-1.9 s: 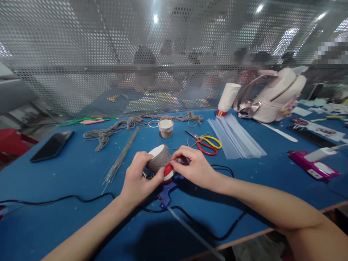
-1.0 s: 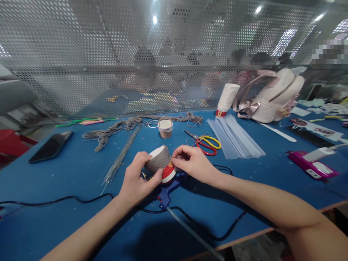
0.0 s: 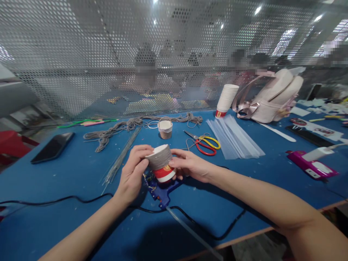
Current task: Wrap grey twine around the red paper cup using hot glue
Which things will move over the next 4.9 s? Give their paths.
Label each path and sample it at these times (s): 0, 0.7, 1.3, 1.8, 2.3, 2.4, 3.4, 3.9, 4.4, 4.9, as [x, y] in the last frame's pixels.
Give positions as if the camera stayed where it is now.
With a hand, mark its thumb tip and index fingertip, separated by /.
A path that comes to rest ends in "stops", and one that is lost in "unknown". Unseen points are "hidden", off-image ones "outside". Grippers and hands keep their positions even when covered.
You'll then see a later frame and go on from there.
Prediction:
red paper cup wrapped in grey twine: [162, 162] [163, 157] [164, 158] [164, 158] [159, 156] [154, 150] hidden hidden [84, 143] [134, 153]
blue hot glue gun: [164, 193] [164, 193] [164, 193] [164, 193] [164, 193] [164, 193] [164, 193] [164, 193] [159, 189] [190, 149]
strand of grey twine: [188, 146] [187, 144] [172, 157] [171, 157] [169, 160] [167, 164] hidden hidden [155, 216] [180, 195]
left hand: [146, 158]/[154, 157] [159, 164]/[158, 153] [160, 165]/[162, 152] [162, 165]/[162, 154] [158, 161]/[157, 151] [151, 156]/[148, 145] unknown
right hand: [166, 165]/[163, 157] [164, 161]/[164, 149] [172, 158]/[171, 162] [172, 155]/[172, 162] [170, 160]/[170, 163] [169, 168]/[165, 168] unknown

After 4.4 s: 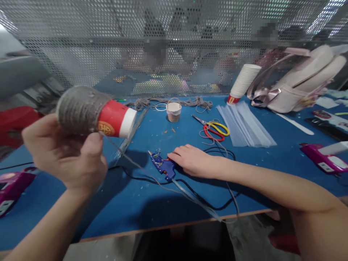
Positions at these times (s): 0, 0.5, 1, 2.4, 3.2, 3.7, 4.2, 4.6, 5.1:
red paper cup wrapped in grey twine: [95, 114] [142, 130] [159, 135] [160, 137] stops
blue hot glue gun: [166, 166] [201, 129] [188, 152] [186, 155] [184, 160] [186, 159] [188, 157] stops
strand of grey twine: [163, 186] [186, 172] [202, 182] [203, 189] [204, 191] [204, 191] [203, 189] [203, 187] [204, 184]
left hand: [101, 142]/[60, 120] [139, 139]/[132, 129] [157, 142]/[154, 133] [159, 144]/[158, 130] [159, 145]/[158, 131] [159, 145]/[158, 132] [158, 145]/[158, 133] [158, 146]/[159, 134] [158, 147]/[158, 138]
right hand: [182, 163]/[171, 160] [198, 142]/[192, 134] [183, 160]/[188, 163] [184, 163]/[189, 166] [184, 167]/[190, 170] [185, 166]/[191, 169] [185, 166]/[191, 170] [186, 164]/[193, 168] [186, 162]/[198, 167]

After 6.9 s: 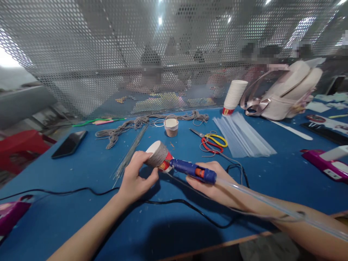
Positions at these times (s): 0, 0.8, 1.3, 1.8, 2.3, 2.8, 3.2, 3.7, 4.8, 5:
red paper cup wrapped in grey twine: [160, 156] [160, 155] [161, 158] [162, 155] [157, 153] [142, 150] [148, 152] [146, 152] [156, 159] [157, 162]
blue hot glue gun: [192, 170] [191, 170] [196, 157] [191, 171] [194, 173] [183, 158] [172, 154] [172, 148] stops
strand of grey twine: [207, 197] [201, 204] [202, 190] [202, 198] [201, 199] [175, 195] [173, 193] [157, 181] [162, 168] [161, 166]
left hand: [154, 166]/[156, 158] [155, 165]/[156, 156] [154, 167]/[155, 158] [157, 165]/[157, 157] [152, 161]/[151, 152] [138, 160]/[136, 150] [142, 163]/[140, 152] [144, 165]/[142, 155] [155, 168]/[155, 158] [157, 168]/[157, 157]
right hand: [188, 178]/[200, 184] [188, 178]/[200, 183] [189, 168]/[201, 177] [186, 179]/[196, 185] [189, 181]/[198, 184] [191, 158]/[185, 157] [180, 155]/[171, 151] [153, 186]/[151, 173] [165, 169]/[163, 173] [165, 165]/[164, 169]

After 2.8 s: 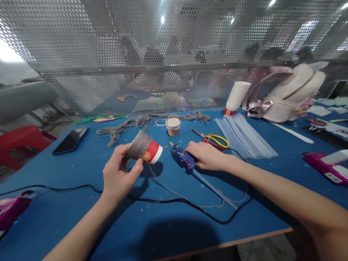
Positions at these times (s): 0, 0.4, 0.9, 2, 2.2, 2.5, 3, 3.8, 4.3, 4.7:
red paper cup wrapped in grey twine: [145, 148] [150, 151] [149, 150] [158, 158] [159, 161] stops
blue hot glue gun: [185, 157] [174, 153] [175, 147] stops
strand of grey twine: [177, 194] [175, 193] [159, 180] [164, 167] [163, 165] [164, 164] stops
left hand: [140, 159]/[138, 148] [145, 162]/[142, 151] [146, 163]/[145, 154] [157, 167]/[158, 157] [159, 167]/[159, 156] [159, 168]/[160, 155] [162, 168]/[161, 159] [158, 169]/[156, 165] [157, 168]/[151, 168] [156, 169]/[150, 170]
right hand: [193, 158]/[187, 157] [181, 154]/[172, 150] [155, 184]/[153, 172] [167, 168]/[165, 172] [167, 164]/[166, 168] [167, 163]/[167, 167] [167, 164]/[167, 167] [168, 163]/[169, 166] stops

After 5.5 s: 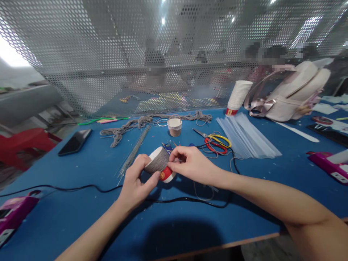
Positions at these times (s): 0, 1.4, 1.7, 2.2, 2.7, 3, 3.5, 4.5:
red paper cup wrapped in grey twine: [161, 164] [162, 153] [153, 145] [152, 145] [151, 152] stops
blue hot glue gun: [177, 148] [177, 148] [177, 148] [178, 154] [179, 153] [180, 154] [173, 166] [171, 171]
strand of grey twine: [168, 164] [172, 163] [163, 158] [177, 191] [184, 182] [182, 182] [204, 197] [206, 203]
left hand: [157, 170]/[154, 172] [159, 164]/[156, 154] [151, 157]/[149, 149] [149, 154]/[146, 147] [147, 159]/[145, 154] [144, 159]/[143, 154] [146, 162]/[146, 156] [147, 161]/[146, 157]
right hand: [171, 167]/[172, 167] [164, 168]/[167, 145] [164, 180]/[162, 152] [191, 160]/[181, 155] [186, 154]/[178, 149] [182, 162]/[179, 160] [174, 176]/[175, 174] [174, 179]/[175, 177]

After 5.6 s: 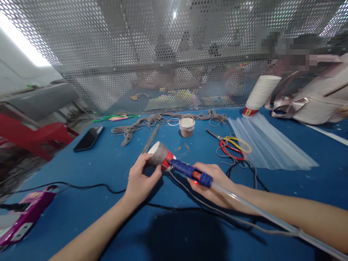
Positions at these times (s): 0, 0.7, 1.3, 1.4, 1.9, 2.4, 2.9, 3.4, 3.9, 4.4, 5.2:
red paper cup wrapped in grey twine: [162, 156] [162, 157] [161, 157] [161, 157] [162, 158] [161, 158] [154, 154] [152, 154] [157, 154] [159, 155] [173, 168]
blue hot glue gun: [190, 173] [194, 167] [195, 170] [195, 170] [197, 163] [196, 165] [196, 158] [193, 168] [208, 166] stops
strand of grey twine: [204, 203] [205, 200] [206, 200] [206, 201] [206, 194] [206, 199] [200, 195] [188, 197] [167, 189] [175, 189] [179, 168]
left hand: [158, 165]/[157, 159] [157, 167]/[157, 160] [156, 167]/[156, 161] [156, 167]/[156, 161] [156, 167]/[154, 160] [156, 168]/[153, 161] [148, 163]/[145, 157] [146, 167]/[143, 160] [154, 168]/[151, 163] [159, 169]/[160, 166] [172, 175]/[172, 169]
right hand: [190, 182]/[194, 183] [192, 176]/[199, 179] [192, 177]/[200, 181] [191, 178]/[200, 181] [193, 173]/[202, 177] [193, 174]/[203, 178] [200, 168]/[197, 163] [205, 171]/[194, 167] [167, 189]/[169, 175] [171, 185]/[173, 167] [180, 169]/[178, 171]

